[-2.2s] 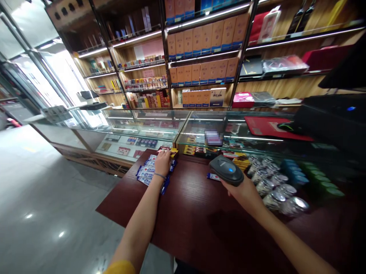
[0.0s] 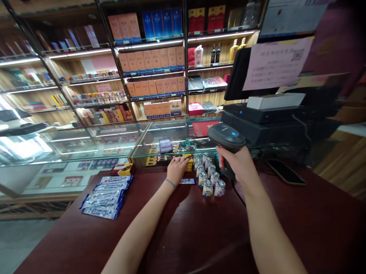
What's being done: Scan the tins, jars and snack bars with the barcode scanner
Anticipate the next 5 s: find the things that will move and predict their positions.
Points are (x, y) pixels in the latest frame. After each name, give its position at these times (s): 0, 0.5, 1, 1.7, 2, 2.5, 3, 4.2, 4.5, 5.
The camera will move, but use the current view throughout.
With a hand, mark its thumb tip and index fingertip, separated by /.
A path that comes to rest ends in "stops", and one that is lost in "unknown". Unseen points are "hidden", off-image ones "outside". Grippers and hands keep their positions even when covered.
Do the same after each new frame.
black barcode scanner: (226, 139) (219, 141) (183, 158) (174, 167) (174, 166) (170, 174) (189, 153) (219, 140) (207, 145) (178, 163)
yellow and brown snack pack: (124, 167) (124, 167) (124, 167) (124, 166) (129, 164) (138, 163) (142, 159) (186, 157) stops
left hand: (188, 165)/(191, 160) (181, 167)/(180, 159) (134, 170)/(132, 162) (127, 171)/(130, 164) (127, 166)/(126, 163) (134, 167)/(133, 165) (139, 164)/(137, 162) (187, 165)/(189, 158) (170, 168)/(169, 160) (134, 173)/(131, 166)
right hand: (215, 146)/(222, 150) (207, 148)/(214, 157) (176, 167)/(181, 165) (169, 176)/(173, 170) (169, 175)/(173, 167) (171, 182)/(170, 172) (184, 162)/(188, 153) (209, 149)/(214, 150) (197, 154)/(204, 157) (172, 172)/(175, 167)

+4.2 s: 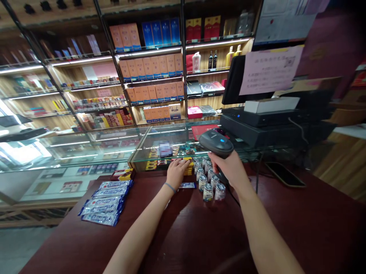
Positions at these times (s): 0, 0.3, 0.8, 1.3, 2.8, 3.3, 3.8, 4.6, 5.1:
black barcode scanner: (216, 144) (205, 149) (177, 167) (168, 176) (204, 149) hidden hidden (168, 176) (169, 175)
yellow and brown snack pack: (123, 173) (123, 173) (123, 173) (124, 174) (153, 159) (183, 161) (184, 160) (179, 163) (179, 163)
left hand: (187, 169)/(188, 162) (169, 173)/(168, 165) (134, 178)/(130, 171) (131, 178)/(130, 174) (152, 163)/(152, 159) (186, 166)/(188, 162) (185, 169)/(184, 161) (133, 179)/(129, 171) (129, 173)/(129, 169)
right hand: (207, 153)/(212, 154) (196, 158)/(203, 161) (172, 177)/(175, 171) (165, 185)/(168, 176) (196, 158)/(200, 154) unknown

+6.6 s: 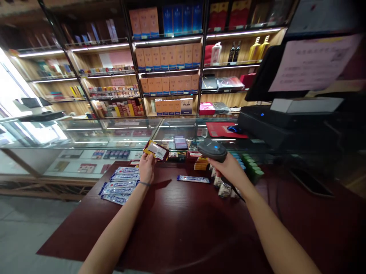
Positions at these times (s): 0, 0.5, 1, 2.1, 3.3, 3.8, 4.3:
black barcode scanner: (213, 150) (248, 142) (256, 138) (192, 187) (187, 194) (185, 198) (220, 171)
yellow and brown snack pack: (157, 151) (202, 151) (204, 152) (201, 156) stops
blue and white snack bar: hidden hidden hidden (121, 183) (151, 183) (154, 181) (178, 189)
left hand: (153, 154)/(151, 152) (201, 156)/(199, 153) (206, 159)/(210, 156) (144, 183)/(138, 177) (153, 177)/(153, 174) (153, 180)/(157, 175) (172, 190)/(177, 185)
right hand: (207, 159)/(209, 153) (240, 149)/(241, 150) (246, 147)/(248, 151) (191, 197)/(190, 185) (190, 203)/(189, 189) (188, 208)/(187, 198) (212, 178)/(216, 176)

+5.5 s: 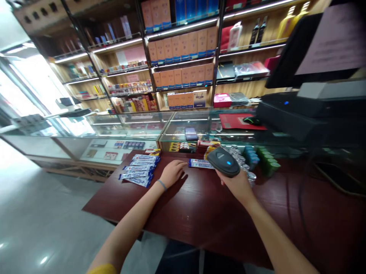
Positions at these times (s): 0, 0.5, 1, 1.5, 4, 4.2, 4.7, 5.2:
black barcode scanner: (224, 162) (198, 177) (200, 176) (201, 176) (229, 158) (217, 164) (192, 185) (192, 191)
blue and white snack bar: (135, 180) (135, 180) (128, 186) (130, 181) (210, 169) (199, 171) stops
left hand: (183, 170)/(188, 164) (137, 177)/(141, 171) (141, 169)/(145, 165) (135, 185)/(138, 179) (202, 171)/(205, 164) (181, 172)/(185, 165) (134, 186)/(139, 178) (140, 185)/(143, 183)
right hand: (216, 169)/(218, 165) (197, 187)/(197, 173) (199, 186)/(198, 172) (199, 186)/(199, 170) (222, 166)/(227, 156) (213, 172)/(216, 161) (194, 193)/(192, 183) (199, 194)/(194, 187)

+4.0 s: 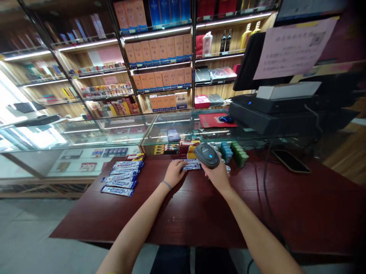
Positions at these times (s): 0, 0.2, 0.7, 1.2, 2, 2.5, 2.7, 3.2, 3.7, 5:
black barcode scanner: (207, 155) (197, 162) (176, 185) (176, 191) (193, 186) (209, 179) (218, 176) (224, 177) (196, 180) (177, 181)
blue and white snack bar: (192, 167) (180, 171) stops
blue and white snack bar: (117, 191) (117, 191) (117, 193) (124, 193) (166, 167) (183, 170) (188, 169) stops
blue and white snack bar: (120, 184) (120, 184) (120, 184) (120, 184) (120, 184) (120, 184) (120, 184) (120, 184) (120, 184) (139, 162)
left hand: (186, 170)/(188, 163) (165, 174)/(168, 167) (116, 196)/(121, 187) (122, 194)/(126, 192) (164, 169)/(168, 167) (175, 175)/(178, 168) (181, 172)/(186, 170) (185, 173)/(190, 170) (146, 175)/(149, 166) (140, 162)/(145, 162)
right hand: (201, 163)/(205, 153) (194, 170)/(196, 159) (179, 193)/(176, 184) (182, 194)/(177, 188) (197, 192)/(197, 185) (209, 186)/(211, 175) (217, 184)/(221, 171) (224, 185)/(227, 176) (199, 186)/(197, 178) (180, 187)/(179, 175)

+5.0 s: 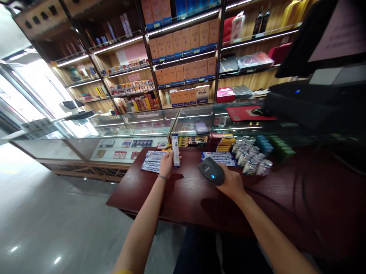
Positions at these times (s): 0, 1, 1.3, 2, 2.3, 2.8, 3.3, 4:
black barcode scanner: (212, 171) (226, 164) (245, 156) (263, 153) (251, 154) (215, 168) (203, 176) (209, 174)
blue and white snack bar: (176, 150) (193, 148) (218, 158) (228, 163) (223, 165) stops
blue and white snack bar: (151, 169) (151, 169) (151, 169) (151, 169) (151, 169) (151, 169) (155, 171) (183, 161)
left hand: (174, 150)/(177, 152) (190, 155)/(190, 151) (208, 159)/(210, 157) (216, 155)/(218, 154) (196, 155)/(199, 151) (154, 171)/(156, 166) (153, 173)/(155, 169) (182, 159)/(184, 159)
right hand: (216, 177)/(214, 166) (226, 170)/(230, 161) (241, 162)/(248, 154) (254, 160)/(263, 155) (244, 161)/(254, 154) (215, 175)/(216, 166) (207, 182)/(205, 173) (213, 180)/(212, 167)

